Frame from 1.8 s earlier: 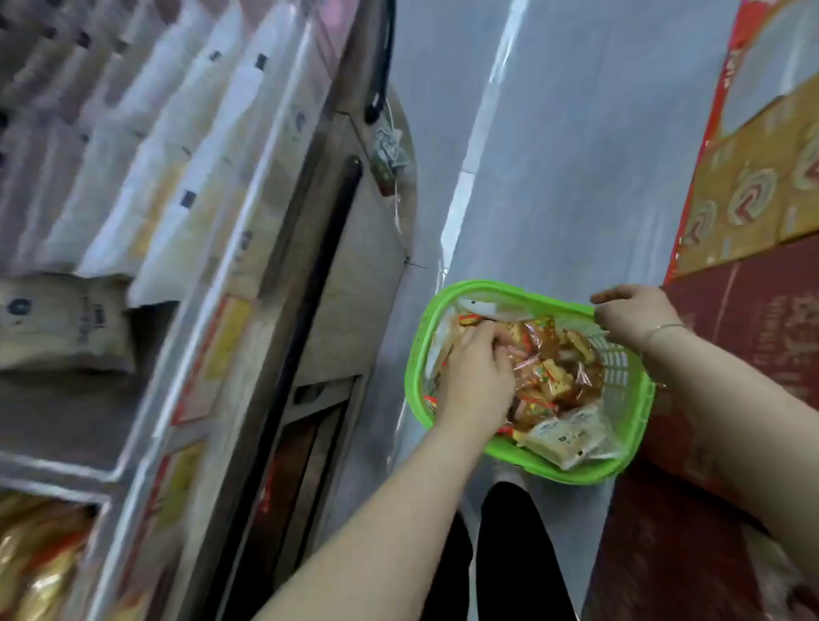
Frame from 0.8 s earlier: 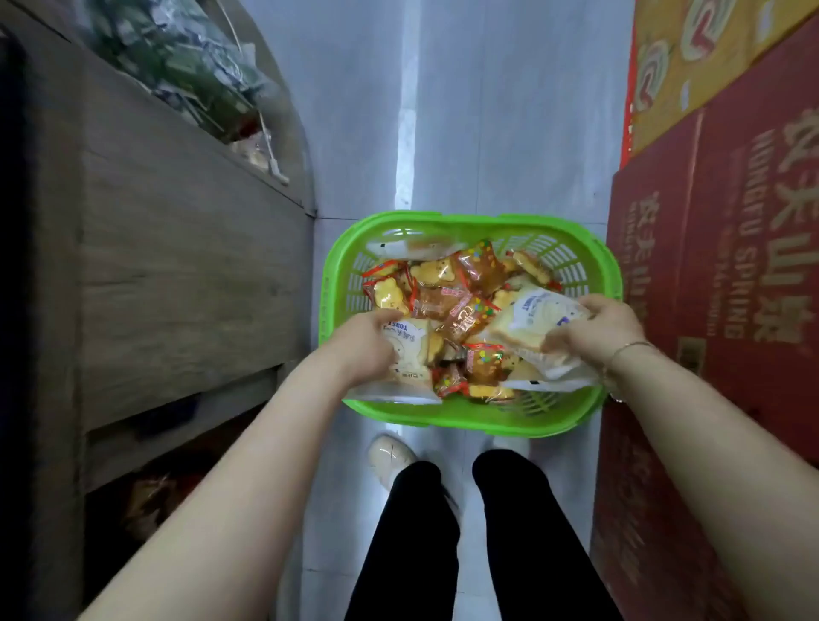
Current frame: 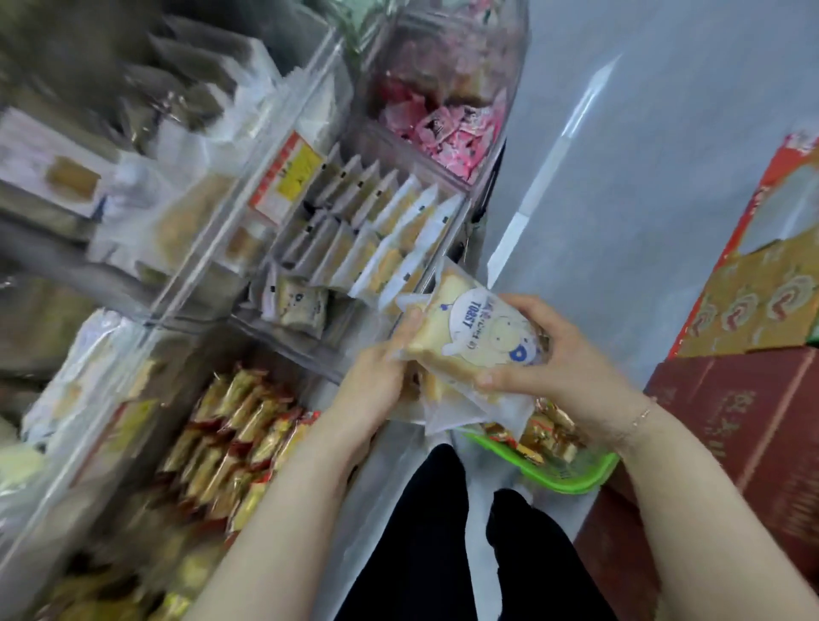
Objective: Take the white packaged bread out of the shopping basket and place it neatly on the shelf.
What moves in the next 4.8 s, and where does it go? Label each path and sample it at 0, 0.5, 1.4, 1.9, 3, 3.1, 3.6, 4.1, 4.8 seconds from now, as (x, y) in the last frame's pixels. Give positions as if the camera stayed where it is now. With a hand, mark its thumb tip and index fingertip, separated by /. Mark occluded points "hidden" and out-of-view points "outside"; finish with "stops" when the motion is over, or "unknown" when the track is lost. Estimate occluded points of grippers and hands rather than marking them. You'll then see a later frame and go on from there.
white toast packet: (476, 333) (450, 249) (341, 315) (305, 299) (314, 301) (313, 300) (299, 297) (284, 286) (284, 286)
white toast packet: (476, 399) (380, 265) (374, 193) (374, 193) (374, 193) (374, 193) (368, 198) (321, 315) (314, 315)
white toast packet: (412, 391) (370, 320) (367, 238) stops
left hand: (430, 313)/(447, 360) (342, 273)/(367, 288) (318, 304)/(309, 297) (300, 311)/(302, 295) (290, 298)/(271, 264) (289, 289)/(269, 261) (299, 310)/(299, 285) (322, 337)/(305, 302) (305, 333)/(303, 301)
right hand: (480, 388)/(483, 312) (493, 247)/(505, 242) (358, 297)/(361, 289) (323, 314)/(326, 325) (312, 327)/(315, 329) (306, 306)/(307, 316) (383, 201)/(384, 178) (350, 320)/(279, 274) (311, 323)/(303, 288)

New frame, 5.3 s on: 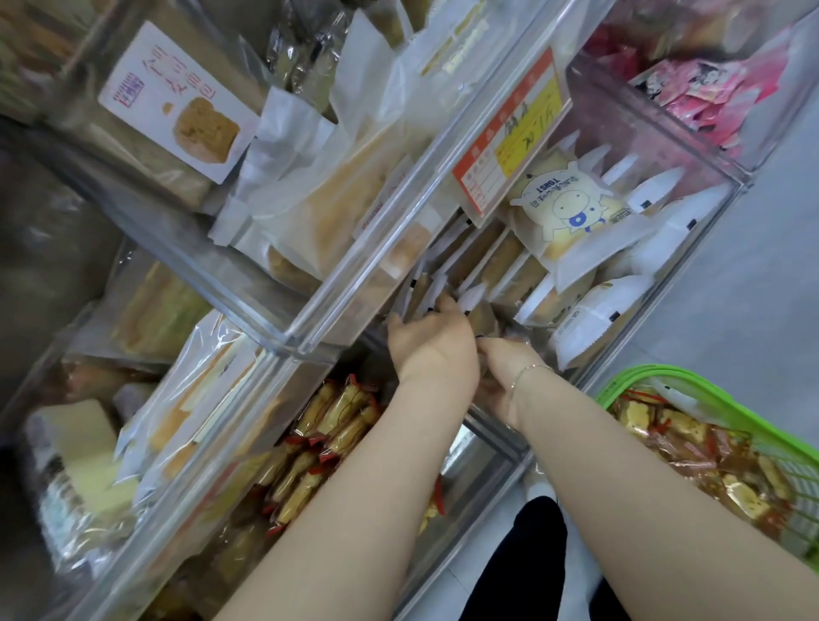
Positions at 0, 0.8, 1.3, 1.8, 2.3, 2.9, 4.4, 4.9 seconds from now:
white toast packet: (476, 315) (482, 342) (482, 340) (470, 312) stops
white toast packet: (573, 213) (569, 206) (636, 210) (497, 374) (496, 351) (490, 352) hidden (498, 339)
white toast packet: (678, 396) (678, 396) (678, 396) (678, 396) (678, 396) (678, 396) (714, 441) outside
left hand: (441, 353)/(430, 291) (456, 337)/(445, 334) (452, 324)/(440, 335) (454, 320)/(446, 336) (462, 341)/(446, 317) (450, 355)/(444, 312) (710, 421)/(715, 426) outside
right hand: (459, 344)/(471, 335) (601, 209)/(563, 150) (675, 199)/(628, 184) (510, 324)/(515, 339) (459, 345)/(507, 327) (475, 341)/(491, 350) (799, 452)/(772, 461) outside

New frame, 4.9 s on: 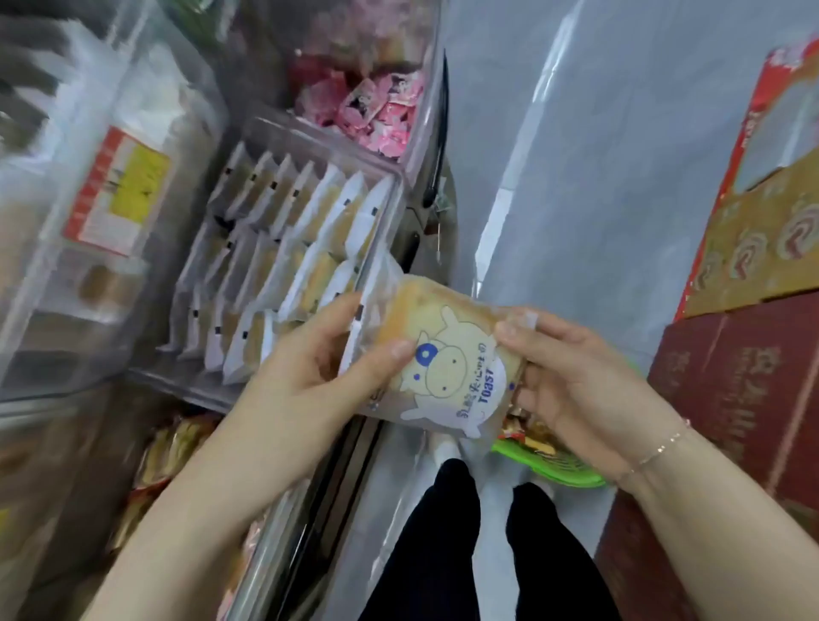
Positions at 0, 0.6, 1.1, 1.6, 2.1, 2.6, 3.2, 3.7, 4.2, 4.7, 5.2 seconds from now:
white toast packet: (442, 362) (274, 316) (265, 311) (292, 381) (292, 376) (280, 380) (292, 372) stops
left hand: (419, 337)/(432, 314) (190, 384)/(209, 371) (241, 363)/(244, 353) (243, 358)/(230, 353) (246, 361)/(237, 350) (251, 364)/(262, 345) (240, 328)/(215, 305) (208, 336)/(199, 295) (220, 336)/(228, 304) (211, 316)/(200, 284) (197, 323)/(165, 292)
right hand: (499, 337)/(473, 316) (288, 324)/(297, 295) (279, 317)/(233, 290) (293, 349)/(285, 348) (304, 346)/(298, 351) (269, 356)/(261, 358) (279, 285)/(246, 281) (254, 271)/(220, 272) (264, 252)/(250, 258) (235, 279)/(233, 283) (214, 258)/(215, 253)

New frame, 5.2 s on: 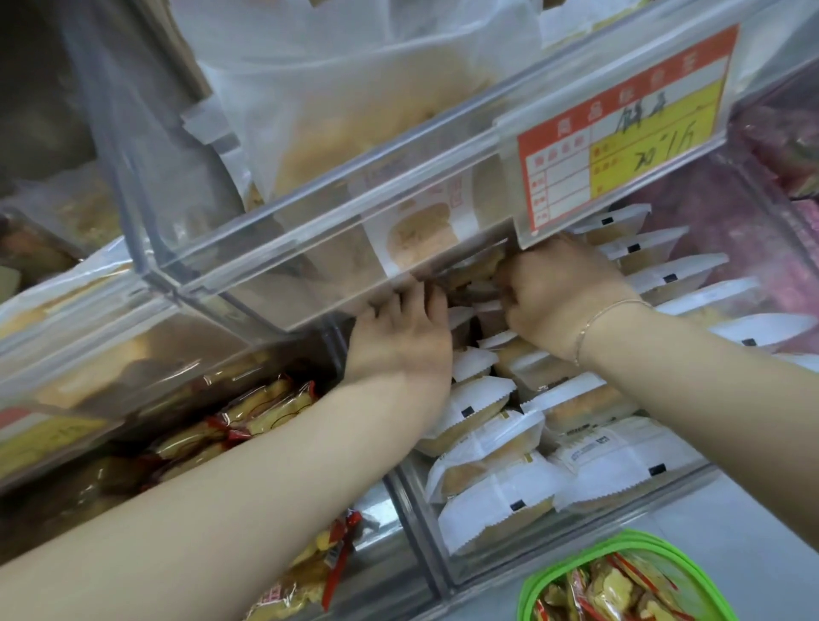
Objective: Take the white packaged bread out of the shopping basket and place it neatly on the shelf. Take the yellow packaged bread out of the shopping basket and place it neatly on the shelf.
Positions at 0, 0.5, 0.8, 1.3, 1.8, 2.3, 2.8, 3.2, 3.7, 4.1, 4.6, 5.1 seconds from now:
left hand: (427, 328)/(425, 271) (419, 336)/(420, 266) (463, 319)/(432, 251) (551, 286)/(530, 238) (688, 390)/(630, 281) (668, 468)/(655, 409) (540, 467)/(515, 415) (495, 546)/(497, 485) (542, 305)/(538, 246) (566, 296)/(532, 239) outside outside/(601, 618)
right hand: (503, 278)/(499, 270) (473, 302)/(449, 275) (619, 268)/(581, 226) (590, 274)/(544, 224) (692, 379)/(646, 313) (709, 430)/(660, 400) (623, 447)/(578, 408) (637, 420)/(584, 394) (572, 403)/(555, 330) (609, 399)/(599, 311) outside outside

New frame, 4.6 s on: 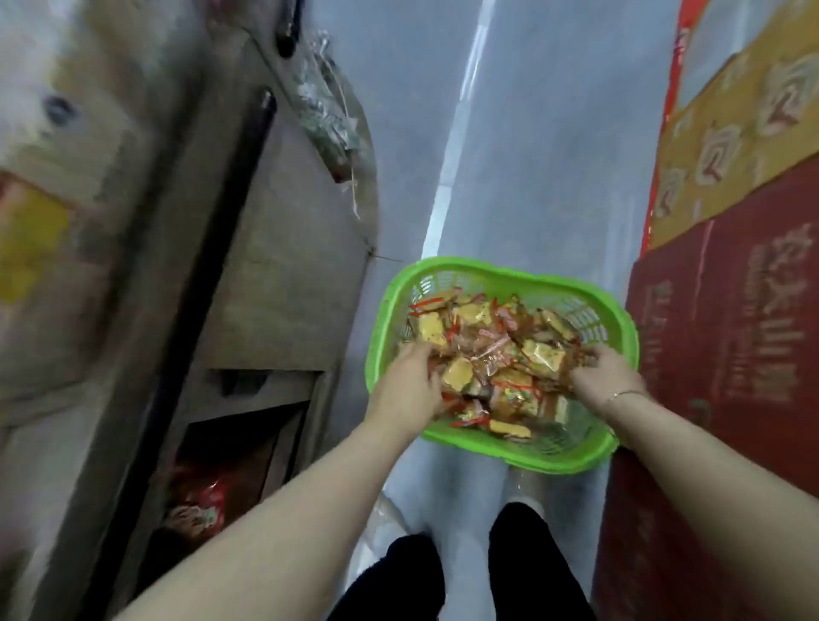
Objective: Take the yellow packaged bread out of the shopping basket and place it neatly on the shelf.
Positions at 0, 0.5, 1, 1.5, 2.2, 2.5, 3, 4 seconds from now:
yellow bear bread packet with red edges: (544, 357) (531, 362) (511, 344) (489, 355) (546, 257) hidden hidden hidden
yellow bear bread packet with red edges: (431, 329) (431, 329) (449, 334) (449, 322) (392, 286) hidden hidden hidden
yellow bear bread packet with red edges: hidden (418, 351) (434, 356) (450, 361) (352, 423) hidden hidden hidden
left hand: (436, 372)/(440, 349) (454, 399)/(442, 354) (457, 312)/(450, 331) (474, 341)/(458, 343) (289, 249)/(368, 289) unknown
right hand: (573, 373)/(573, 353) (520, 378)/(549, 349) (485, 349)/(504, 351) (483, 342)/(499, 342) (547, 188)/(423, 182) unknown

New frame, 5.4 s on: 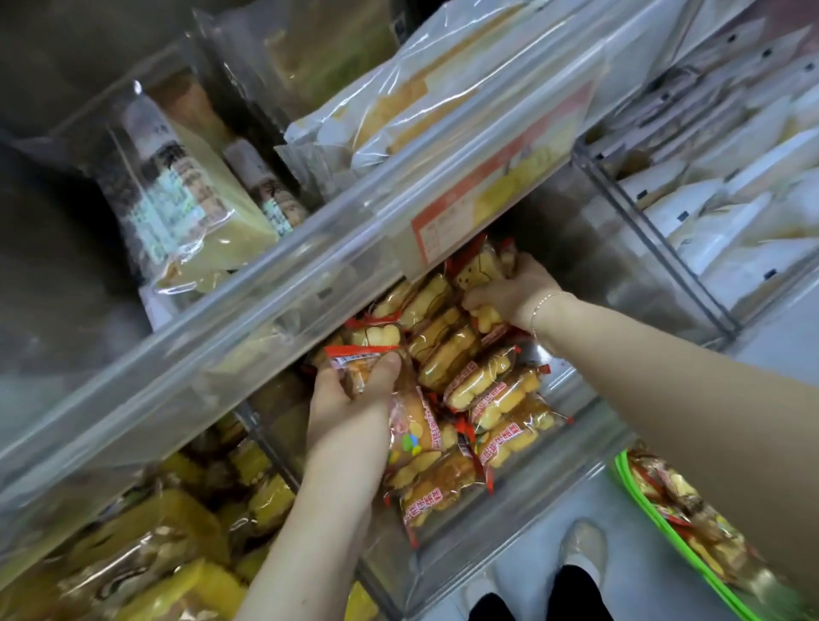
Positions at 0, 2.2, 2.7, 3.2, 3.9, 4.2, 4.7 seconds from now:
yellow bear bread packet with red edges: (484, 275) (489, 253) stops
yellow bear bread packet with red edges: (374, 338) hidden (539, 269) (504, 283) (514, 277) stops
yellow bear bread packet with red edges: (394, 410) hidden (502, 351) (420, 363) (491, 314) (496, 351) (541, 361)
right hand: (463, 294)/(509, 252) (490, 287)/(473, 283) (528, 294)/(525, 281) (513, 285)/(509, 289) (504, 339)/(511, 296) (522, 410)/(500, 386) (531, 329)/(523, 283)

